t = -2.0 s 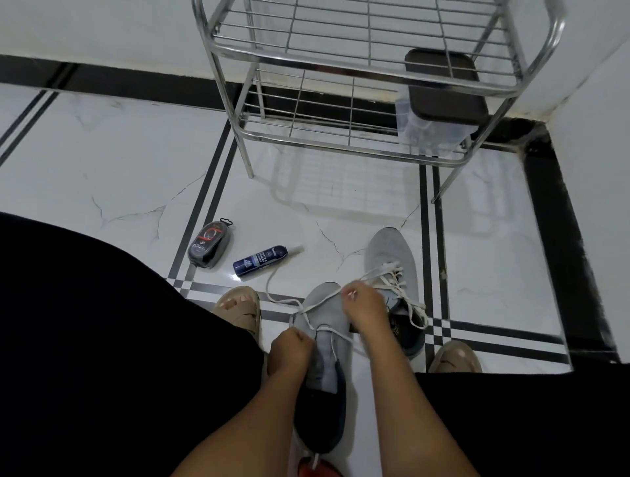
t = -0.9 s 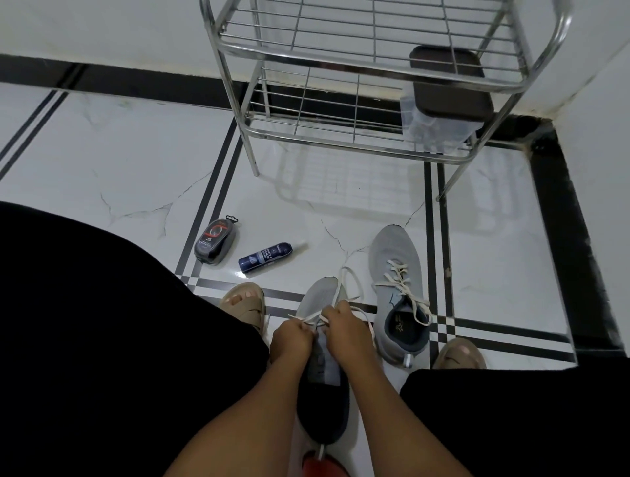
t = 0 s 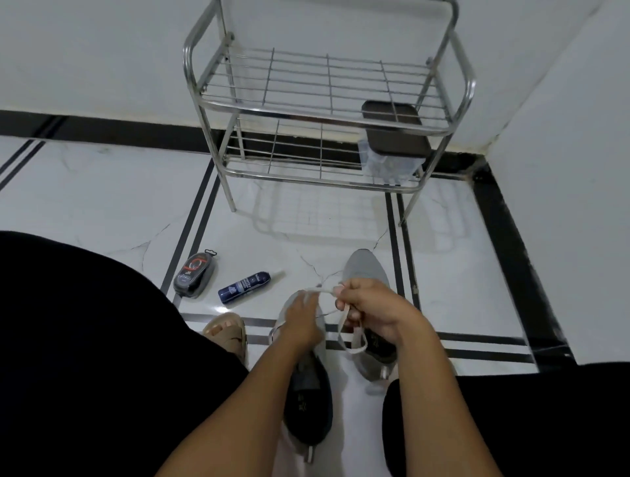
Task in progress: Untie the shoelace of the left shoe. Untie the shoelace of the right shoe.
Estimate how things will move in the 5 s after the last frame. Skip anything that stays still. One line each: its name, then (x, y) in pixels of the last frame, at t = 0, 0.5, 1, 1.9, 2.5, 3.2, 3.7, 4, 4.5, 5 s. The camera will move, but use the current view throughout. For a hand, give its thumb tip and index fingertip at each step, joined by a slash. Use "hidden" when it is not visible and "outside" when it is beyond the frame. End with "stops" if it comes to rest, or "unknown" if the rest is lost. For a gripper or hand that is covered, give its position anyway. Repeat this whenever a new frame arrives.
gray sneaker: (306, 370) (305, 354) stops
gray sneaker: (371, 325) (371, 325) (371, 325) (374, 311) (357, 340) (356, 343) (346, 359) (347, 360) (348, 364) (348, 370)
white shoelace: (345, 315) (525, 239) (423, 219) (475, 302) (442, 324) stops
white shoelace: (375, 303) (375, 303) (375, 303) (375, 303) (361, 330) (359, 336) (360, 348) (352, 351) stops
left hand: (324, 325)/(319, 294) (466, 283)/(466, 238) (433, 184)/(446, 190) (368, 334)/(371, 333) (341, 355)/(334, 355) (352, 342)/(345, 339) (337, 356)/(336, 356) (349, 361)/(344, 357) (340, 359)/(344, 363) (338, 356)/(334, 366)
right hand: (335, 293)/(335, 297) (482, 201)/(485, 215) (411, 236)/(406, 219) (478, 275)/(488, 278) (376, 331)/(374, 331) (376, 354)/(366, 350) (411, 294)/(410, 290) (357, 372)/(349, 370) (360, 367)/(352, 366) (360, 370)/(357, 374)

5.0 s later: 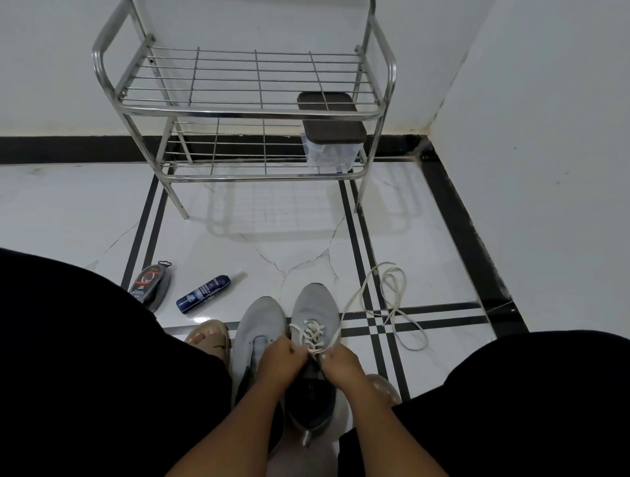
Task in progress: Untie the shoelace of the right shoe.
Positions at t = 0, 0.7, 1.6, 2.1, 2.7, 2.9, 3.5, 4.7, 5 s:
left hand: (302, 348)/(298, 358) (281, 322)/(257, 304) (318, 349)/(315, 339) (319, 338)/(318, 335) (316, 339)/(304, 330) (317, 349)/(315, 352) (319, 345)/(316, 348) (280, 349)/(277, 351) (288, 350)/(287, 354)
right hand: (325, 357)/(323, 361) (345, 347)/(352, 347) (330, 356)/(325, 356) (331, 357)/(326, 356) (336, 356)/(330, 358) (334, 357)/(327, 363) (335, 357)/(328, 362) (332, 328)/(326, 343) (296, 353)/(301, 356)

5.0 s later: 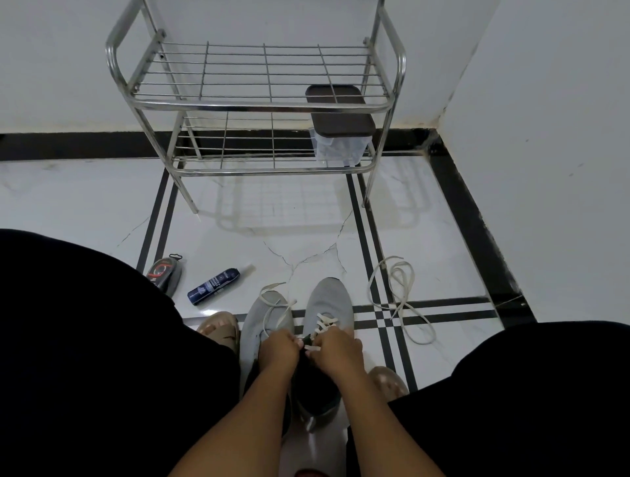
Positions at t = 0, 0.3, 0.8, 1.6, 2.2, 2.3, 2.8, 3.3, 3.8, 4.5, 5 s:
left hand: (296, 341)/(296, 345) (294, 342)/(295, 344) (295, 338)/(293, 341) (320, 343)/(326, 326) (328, 333)/(326, 333) (322, 326)/(322, 326) (316, 332)/(317, 327) (305, 314)/(299, 317) (314, 331)/(316, 324) (307, 329)/(313, 333) (315, 329)/(293, 319)
right hand: (305, 344)/(309, 347) (376, 310)/(373, 308) (360, 299)/(356, 305) (344, 345)/(337, 353) (343, 345)/(338, 353) (345, 346)/(338, 354) (344, 345)/(338, 352) (345, 344)/(337, 352) (344, 343)/(337, 349) (346, 342)/(339, 351) (346, 350)/(344, 353)

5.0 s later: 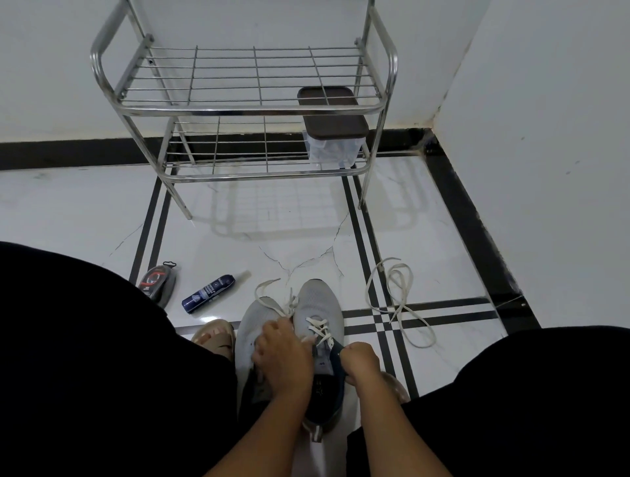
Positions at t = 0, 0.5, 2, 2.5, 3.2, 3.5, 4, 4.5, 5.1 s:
gray sneaker: (322, 355) (319, 355) (322, 365) stops
white shoelace: (316, 329) (315, 327) (324, 341) (323, 341) (313, 336) (322, 341) (324, 339) (322, 338) (316, 336)
left hand: (312, 336)/(289, 326) (299, 345)/(302, 343) (302, 351)/(300, 354) (300, 352)/(295, 355) (315, 361)/(320, 332) (321, 350)/(318, 351) (316, 332)/(317, 329) (319, 345)/(314, 339) (294, 316)/(297, 325)
right hand: (344, 356)/(342, 359) (313, 350)/(310, 339) (355, 305)/(345, 306) (368, 297)/(389, 293) (341, 353)/(342, 359) (346, 356)/(346, 359) (342, 355)/(340, 361) (344, 352)/(341, 354) (347, 357)/(343, 361)

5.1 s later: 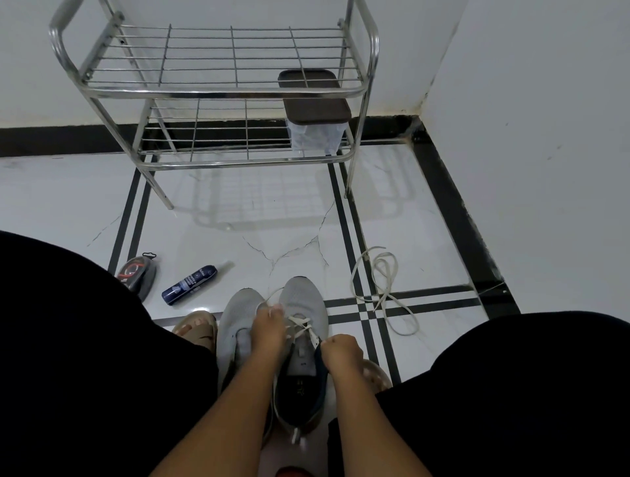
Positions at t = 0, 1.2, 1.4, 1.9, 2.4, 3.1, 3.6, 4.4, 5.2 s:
gray sneaker: (301, 354) (305, 363) (307, 364) (308, 364) (307, 365) (303, 369) (305, 369) (302, 365) (302, 364)
white shoelace: (298, 326) (297, 334) (295, 336) (302, 335) (308, 338) (308, 338) (303, 335) (288, 326) (292, 333)
left hand: (276, 306)/(280, 315) (284, 344)/(284, 344) (284, 344)/(284, 345) (288, 346)/(287, 350) (284, 346)/(284, 348) (286, 343)/(280, 350) (300, 358)/(306, 332) (257, 304)/(260, 302) (278, 310)/(273, 313)
right hand: (330, 346)/(327, 350) (307, 328)/(312, 332) (303, 340)/(301, 335) (315, 326)/(314, 334) (344, 322)/(336, 319) (341, 309)/(356, 312) (324, 347)/(327, 353) (332, 347)/(332, 352) (329, 346)/(327, 351)

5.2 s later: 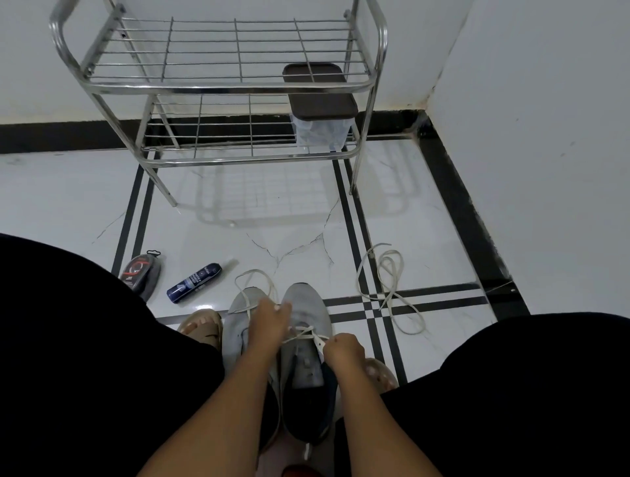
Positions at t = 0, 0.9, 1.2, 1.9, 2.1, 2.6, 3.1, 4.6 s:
white shoelace: (297, 331) (277, 308) (280, 314) (284, 325) (313, 335) (301, 333) (293, 331) (291, 321)
left hand: (283, 308)/(278, 311) (305, 336)/(291, 339) (290, 342)/(290, 345) (294, 347)/(294, 353) (290, 345)/(291, 351) (293, 345)/(290, 351) (291, 346)/(289, 350) (273, 313)/(277, 312)
right hand: (334, 344)/(332, 349) (333, 350)/(333, 351) (317, 338)/(312, 327) (308, 345)/(305, 347) (381, 311)/(373, 302) (353, 310)/(346, 305) (320, 333)/(324, 329) (333, 350)/(334, 349)

